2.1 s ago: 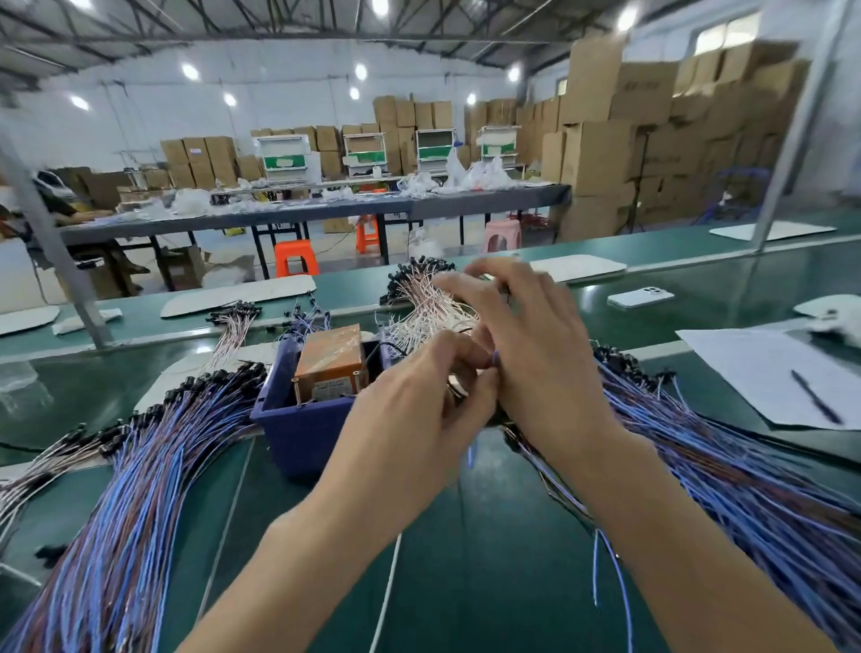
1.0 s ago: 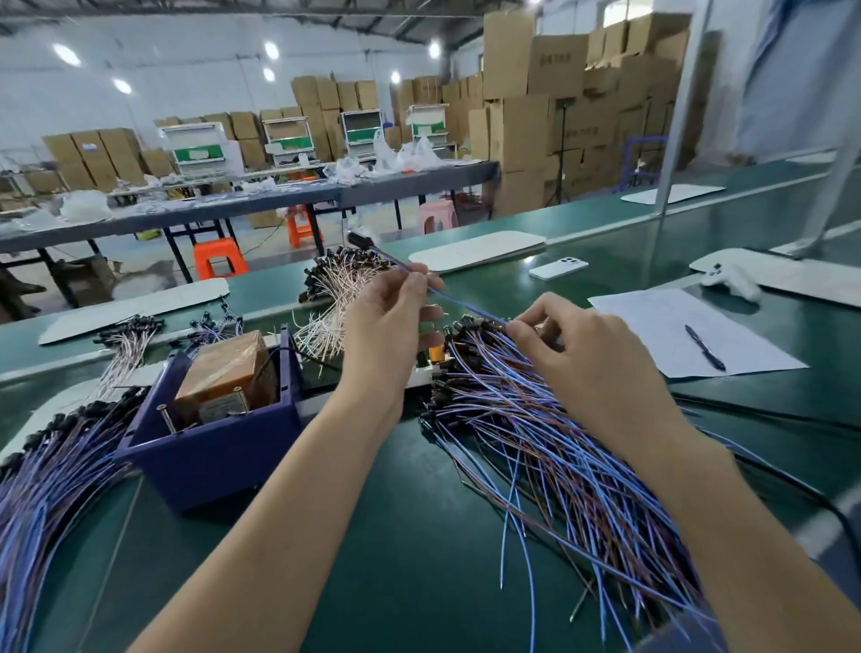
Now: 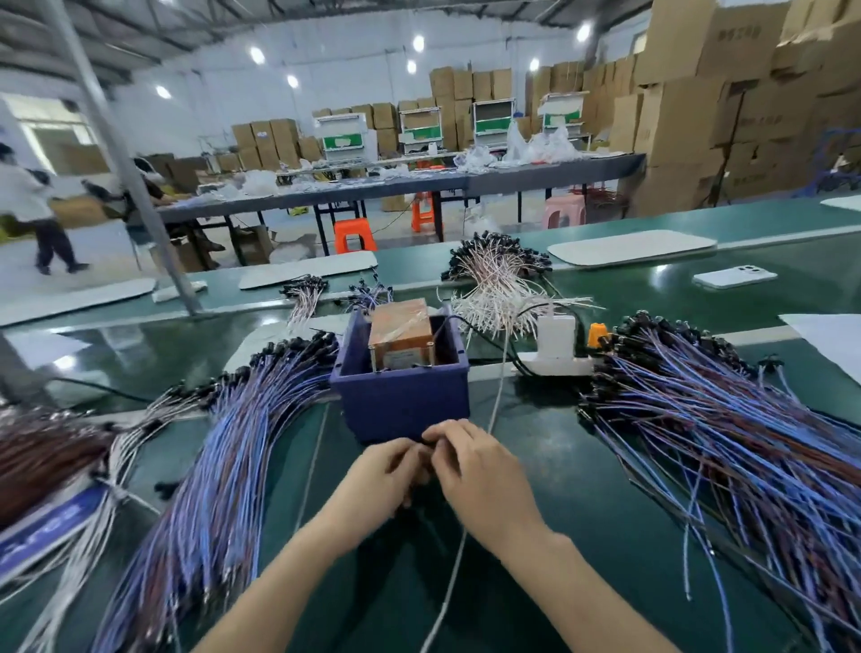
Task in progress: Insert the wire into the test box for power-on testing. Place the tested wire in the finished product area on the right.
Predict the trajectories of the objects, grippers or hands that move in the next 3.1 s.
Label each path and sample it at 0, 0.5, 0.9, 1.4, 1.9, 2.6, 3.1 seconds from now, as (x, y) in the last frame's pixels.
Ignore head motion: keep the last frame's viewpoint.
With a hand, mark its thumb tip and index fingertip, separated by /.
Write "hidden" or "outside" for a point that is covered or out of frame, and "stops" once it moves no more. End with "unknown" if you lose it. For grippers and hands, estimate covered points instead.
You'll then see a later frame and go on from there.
blue and brown wire with black socket: hidden hidden hidden hidden hidden (494, 452) (499, 483)
left hand: (415, 447)/(432, 465) (339, 433)/(363, 436) (246, 387)/(251, 384) (257, 386)/(255, 392) (211, 346)/(215, 350) (481, 463)/(473, 468) (493, 492)/(496, 485)
right hand: (439, 443)/(424, 438) (426, 454)/(407, 457) (446, 433)/(425, 424) (451, 431)/(430, 424) (453, 434)/(430, 432) (498, 409)/(539, 368) (492, 407)/(489, 436)

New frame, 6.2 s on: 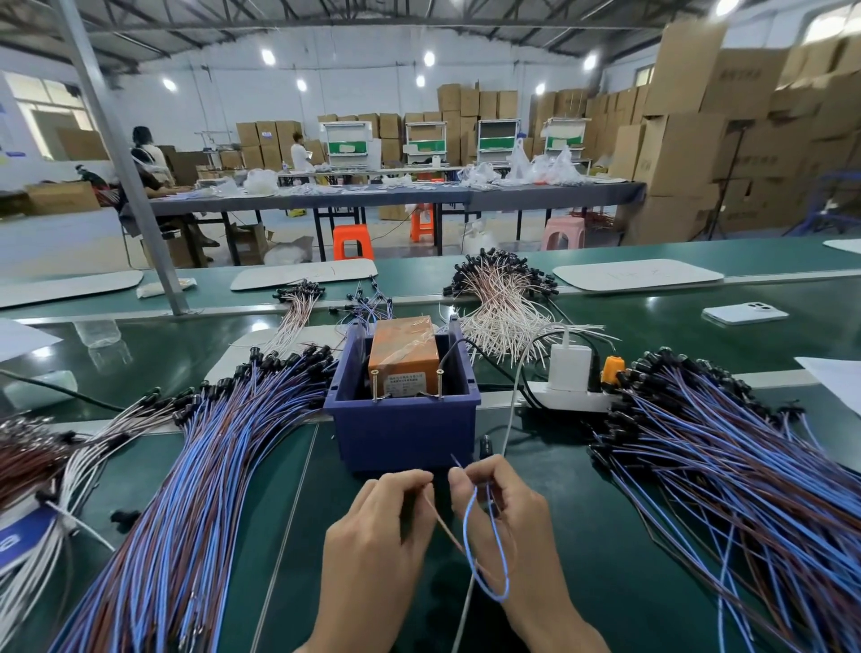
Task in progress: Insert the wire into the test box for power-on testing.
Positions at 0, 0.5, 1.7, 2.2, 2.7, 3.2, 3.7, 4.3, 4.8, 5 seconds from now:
blue and brown wire with black socket: hidden (475, 603) (537, 528) (540, 498) (538, 494) (535, 493) (532, 492) (533, 494) (485, 577) (453, 564)

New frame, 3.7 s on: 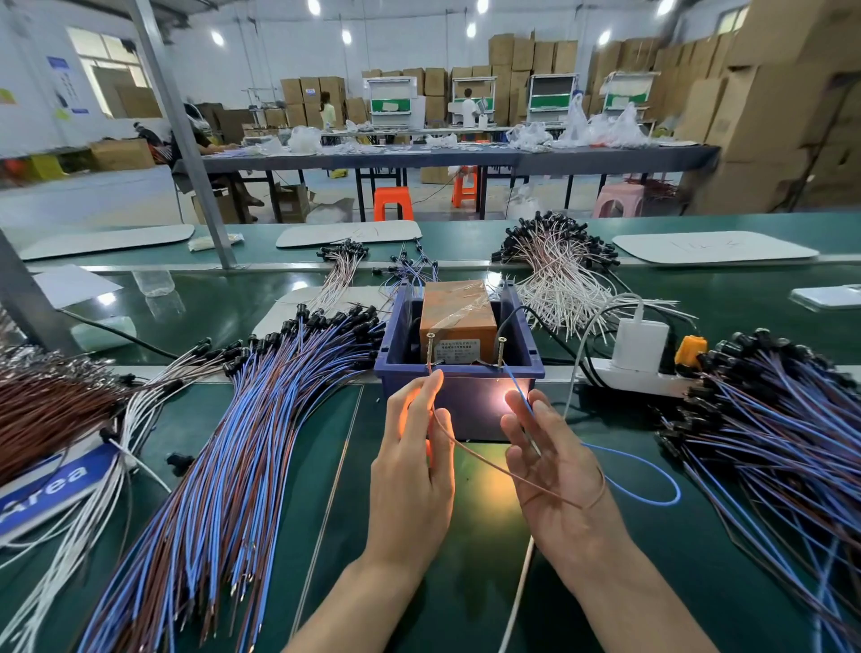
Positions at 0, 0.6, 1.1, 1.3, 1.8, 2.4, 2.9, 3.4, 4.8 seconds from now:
blue and brown wire with black socket: (608, 481) (609, 483) (555, 568) (513, 548) (588, 529) (714, 399) (736, 326) (796, 356) hidden
left hand: (445, 414)/(443, 371) (442, 412)/(442, 371) (428, 418)/(443, 369) (405, 423)/(431, 372) (341, 382)/(380, 340) (692, 321)/(706, 358) (636, 240)/(657, 236) (675, 272)/(711, 285) (427, 432)/(456, 462)
right hand: (525, 404)/(523, 394) (528, 404)/(522, 392) (455, 458)/(448, 431) (469, 480)/(444, 432) (585, 354)/(561, 319) (655, 352)/(600, 199) (829, 303)/(718, 307) (838, 385)/(858, 411) (444, 440)/(424, 442)

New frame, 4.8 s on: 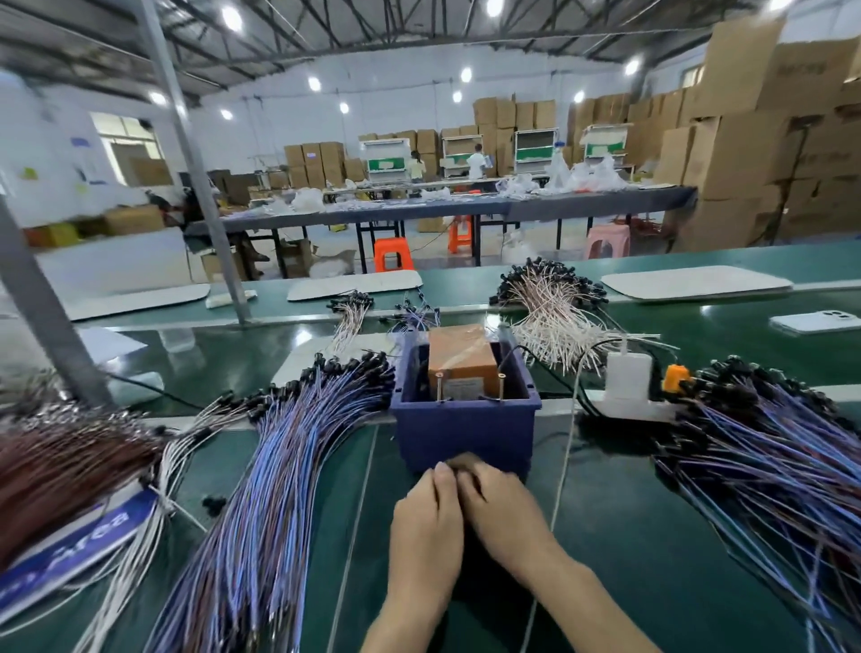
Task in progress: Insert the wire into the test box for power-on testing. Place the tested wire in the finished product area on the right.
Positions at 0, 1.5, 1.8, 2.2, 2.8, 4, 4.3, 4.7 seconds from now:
blue and brown wire with black socket: hidden hidden hidden (213, 439) (440, 418) (459, 599) (457, 602) (455, 607)
left hand: (438, 462)/(466, 490) (253, 432)/(241, 454) (248, 432)/(238, 453) (240, 318)/(246, 319) (438, 396)/(455, 395) (380, 468)/(335, 464) (340, 503)/(336, 468) (341, 503)/(348, 513)
right hand: (455, 469)/(436, 473) (466, 465)/(445, 465) (471, 464)/(448, 464) (473, 465)/(448, 464) (490, 421)/(443, 422) (483, 446)/(461, 454) (480, 451)/(456, 461) (477, 454)/(453, 462)

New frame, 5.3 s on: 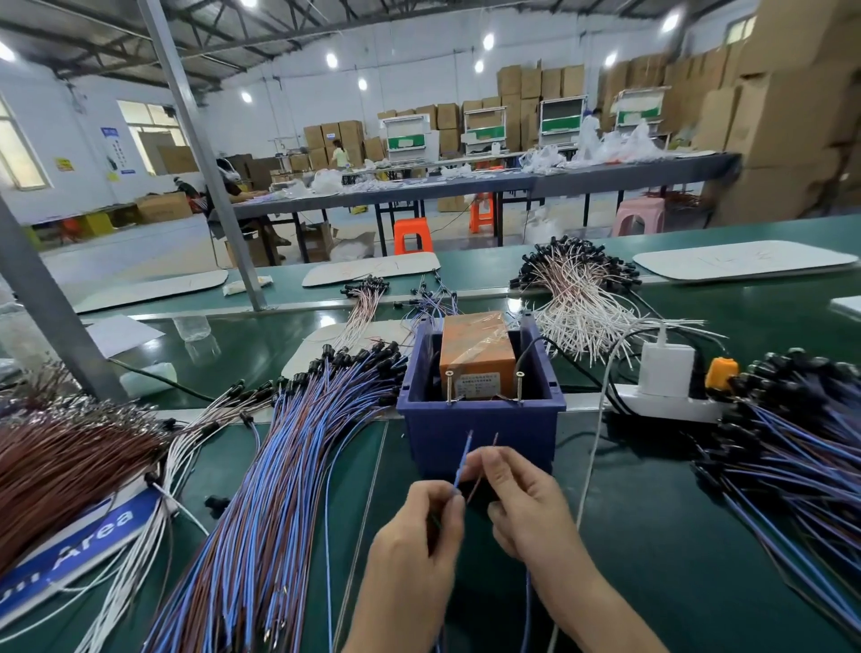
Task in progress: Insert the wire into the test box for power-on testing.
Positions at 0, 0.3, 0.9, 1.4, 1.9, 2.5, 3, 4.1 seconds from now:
blue and brown wire with black socket: (526, 599) (496, 609) (486, 580) (487, 583) (487, 587) (485, 591) (486, 591) (491, 609)
left hand: (464, 504)/(466, 509) (417, 468)/(420, 435) (429, 443)/(430, 415) (436, 445)/(438, 421) (438, 449)/(440, 426) (445, 454)/(445, 437) (439, 451)/(439, 437) (414, 472)/(407, 442)
right hand: (487, 449)/(459, 464) (566, 430)/(531, 425) (535, 420)/(539, 413) (533, 426)/(535, 418) (521, 428)/(523, 419) (523, 428)/(525, 420) (527, 428)/(527, 416) (541, 453)/(538, 445)

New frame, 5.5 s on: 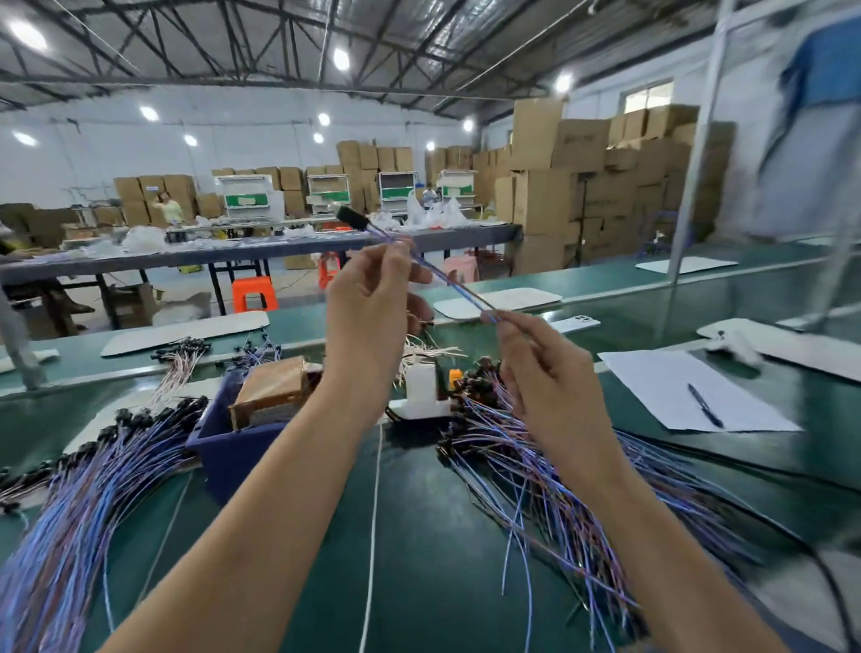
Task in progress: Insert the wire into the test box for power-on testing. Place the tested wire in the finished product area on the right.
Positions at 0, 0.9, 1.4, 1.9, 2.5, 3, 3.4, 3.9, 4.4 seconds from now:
blue and brown wire with black socket: hidden hidden hidden hidden hidden hidden (82, 484) (81, 459) outside
left hand: (396, 248)/(415, 256) (358, 466)/(372, 460) (121, 534)/(115, 514) (33, 499)/(20, 537) (110, 447)/(118, 436) (125, 447)/(127, 468) (95, 440)/(113, 444) (78, 393)/(82, 406) outside
right hand: (503, 324)/(479, 320) (419, 448)/(406, 433) (272, 513)/(257, 514) (287, 506)/(260, 514) (291, 497)/(266, 506) (294, 493)/(271, 504) (294, 492)/(271, 502) (297, 488)/(273, 499) (299, 484)/(275, 495)

